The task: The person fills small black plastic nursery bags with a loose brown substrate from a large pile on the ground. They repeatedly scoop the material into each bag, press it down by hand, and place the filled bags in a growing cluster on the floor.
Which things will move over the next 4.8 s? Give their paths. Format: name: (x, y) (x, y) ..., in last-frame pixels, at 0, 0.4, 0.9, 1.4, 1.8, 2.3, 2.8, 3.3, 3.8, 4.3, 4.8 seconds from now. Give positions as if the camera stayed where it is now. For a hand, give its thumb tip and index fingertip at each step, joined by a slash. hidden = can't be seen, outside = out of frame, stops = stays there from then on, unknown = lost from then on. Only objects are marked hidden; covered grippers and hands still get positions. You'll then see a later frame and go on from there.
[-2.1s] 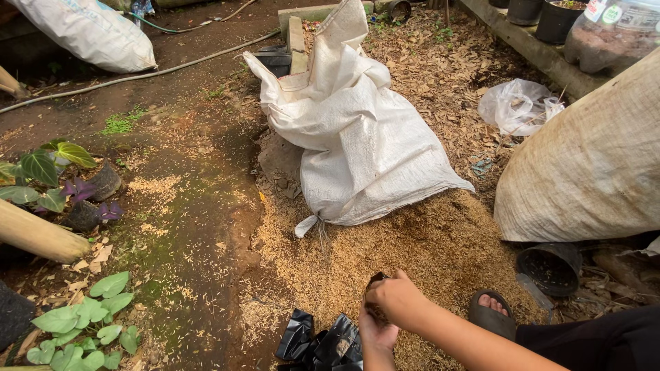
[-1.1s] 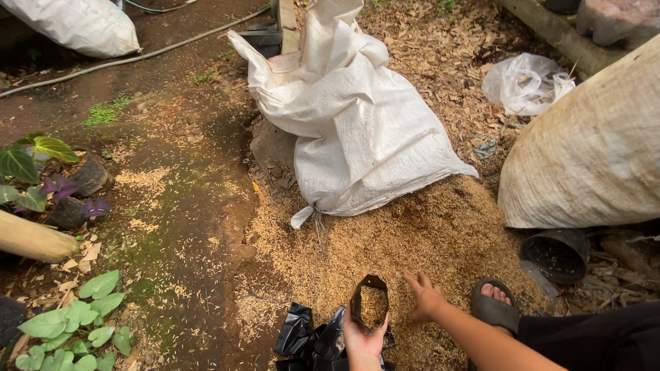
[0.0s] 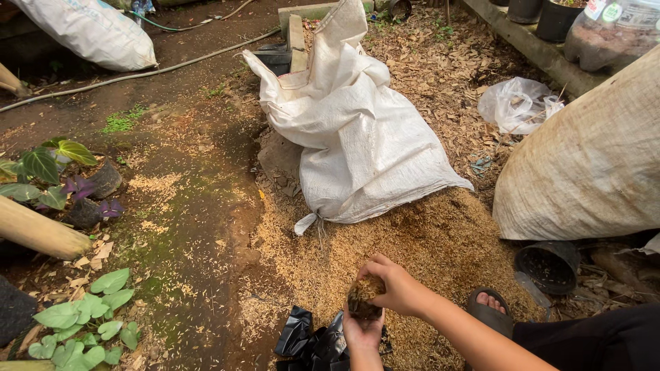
small black plastic nursery bag: (365, 299) (367, 299) (375, 304) (398, 306) (393, 308) (392, 309) (390, 305) (410, 294) (381, 300) (386, 297) (374, 298)
left hand: (345, 302)/(355, 289) (345, 301)/(357, 289) (343, 302)/(369, 297) (362, 298)/(388, 293) (363, 303)/(386, 290) (360, 301)/(382, 287) (357, 300)/(385, 286) (348, 308)/(384, 284) (349, 304)/(369, 281) (356, 299)/(389, 286) (342, 297)/(362, 283)
right hand: (370, 302)/(360, 281) (384, 297)/(371, 292) (395, 277)/(383, 273) (384, 282)/(377, 282) (384, 280)/(376, 277) (420, 307)/(395, 309) (431, 305)/(422, 305) (401, 280)/(404, 274) (412, 294)/(398, 300) (404, 280)/(393, 280) (419, 300)/(390, 286)

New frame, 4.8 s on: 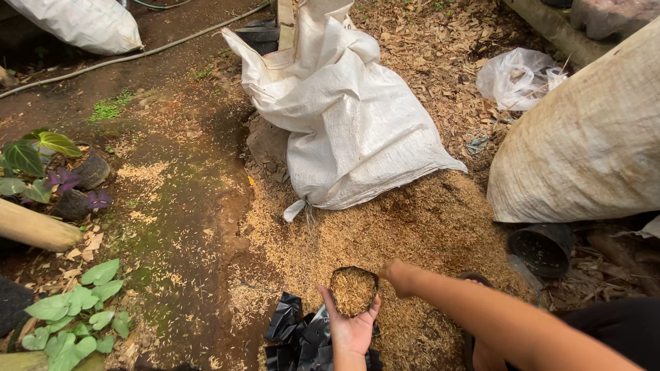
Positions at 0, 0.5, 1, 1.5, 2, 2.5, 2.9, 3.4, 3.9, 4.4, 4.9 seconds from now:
small black plastic nursery bag: (353, 291) (352, 293) (352, 283) (358, 287) (364, 286) (360, 287) (342, 300) (284, 341) outside outside outside
left hand: (319, 290)/(342, 275) (318, 291)/(343, 279) (322, 287)/(339, 277) (328, 286)/(346, 283) (331, 285)/(357, 278) (328, 285)/(359, 273) (310, 301)/(342, 286) (249, 359)/(282, 323) outside outside outside
right hand: (403, 290)/(375, 276) (396, 304)/(391, 302) (382, 250)/(378, 244) (372, 288)/(374, 289) (383, 277)/(382, 275) (382, 285)/(381, 285) (359, 288)/(344, 283) (282, 318)/(274, 313) outside outside outside

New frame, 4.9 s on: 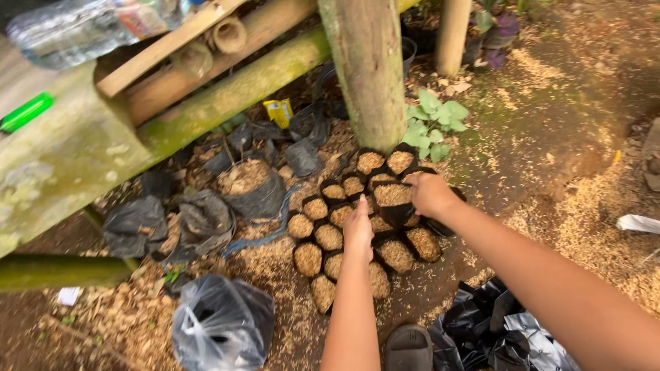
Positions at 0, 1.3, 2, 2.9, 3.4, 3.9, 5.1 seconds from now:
small black plastic nursery bag: (394, 201) (403, 209) (399, 219) stops
left hand: (365, 195)/(363, 207) (389, 216)/(384, 213) (470, 224)/(467, 211) outside outside outside outside
right hand: (413, 189)/(407, 183) (425, 203)/(425, 200) (480, 270)/(480, 263) outside outside outside outside

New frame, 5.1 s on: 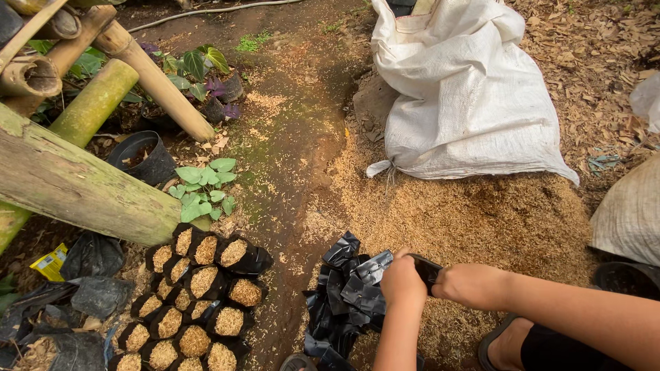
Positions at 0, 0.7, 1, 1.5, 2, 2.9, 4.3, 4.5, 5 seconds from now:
small black plastic nursery bag: (424, 272) (449, 278) (451, 270) (425, 262) (425, 267) (394, 266) (392, 265) (406, 259) (418, 256)
left hand: (414, 277)/(414, 271) (459, 301)/(440, 268) (446, 300)/(445, 265) (406, 265)/(421, 269) (410, 272)/(419, 272) (385, 261)/(401, 256) (373, 260)/(384, 255) (384, 255)/(396, 250) (401, 253)/(414, 246)
right hand: (452, 297)/(452, 295) (460, 293)/(454, 292) (453, 294)/(443, 289) (436, 274)/(436, 269) (431, 285)/(430, 279) (407, 283)/(404, 276) (445, 273)/(441, 255) (436, 243)/(432, 230) (434, 266)/(422, 256)

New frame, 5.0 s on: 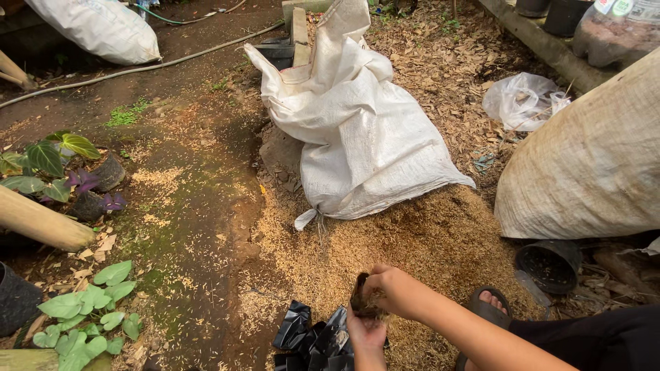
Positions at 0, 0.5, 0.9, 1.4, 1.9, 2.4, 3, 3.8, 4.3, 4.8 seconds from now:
small black plastic nursery bag: (366, 297) (368, 294) (369, 301) (359, 303) (362, 308) (354, 310) (366, 298) (373, 295) (370, 299) (357, 306)
left hand: (349, 297)/(359, 285) (358, 299)/(373, 284) (354, 302)/(365, 287) (344, 308)/(355, 293) (341, 311)/(352, 298) (335, 313)/(345, 301) (347, 301)/(357, 287) (349, 297)/(370, 284) (346, 297)/(360, 284) (337, 305)/(358, 293)
right hand: (384, 304)/(370, 298) (392, 312)/(376, 306) (385, 300)/(377, 304) (390, 274)/(378, 286) (404, 303)/(401, 253) (407, 329)/(392, 312) (363, 305)/(351, 283) (390, 297)/(378, 299) (384, 282)/(388, 279) (411, 311)/(405, 279)

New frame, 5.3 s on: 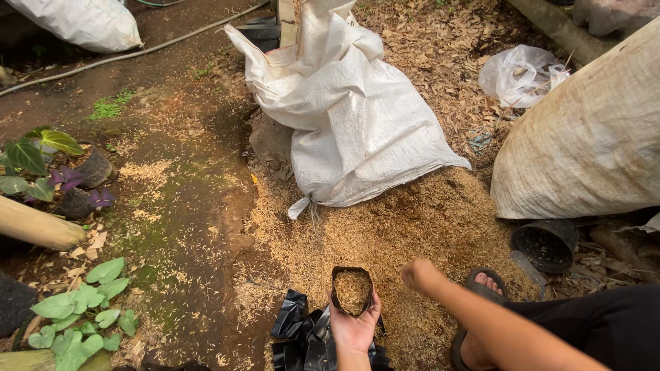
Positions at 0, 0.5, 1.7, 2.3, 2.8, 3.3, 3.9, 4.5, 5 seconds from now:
small black plastic nursery bag: (352, 291) (370, 279) (380, 261) (381, 278) (366, 286) (384, 289) (355, 279) (359, 287) (353, 288)
left hand: (329, 292)/(352, 279) (341, 282)/(360, 267) (330, 269)/(362, 260) (348, 278)/(375, 262) (341, 286)/(366, 271) (346, 280)/(381, 273) (321, 299)/(341, 268) (322, 293)/(343, 276) (318, 294)/(335, 276)
right hand: (404, 275)/(401, 283) (383, 274)/(362, 264) (364, 239)/(358, 241) (366, 257)/(359, 249) (386, 276)/(365, 288) (384, 276)/(364, 271) (370, 253)/(368, 258) (383, 284)/(351, 290) (391, 283)/(379, 292)

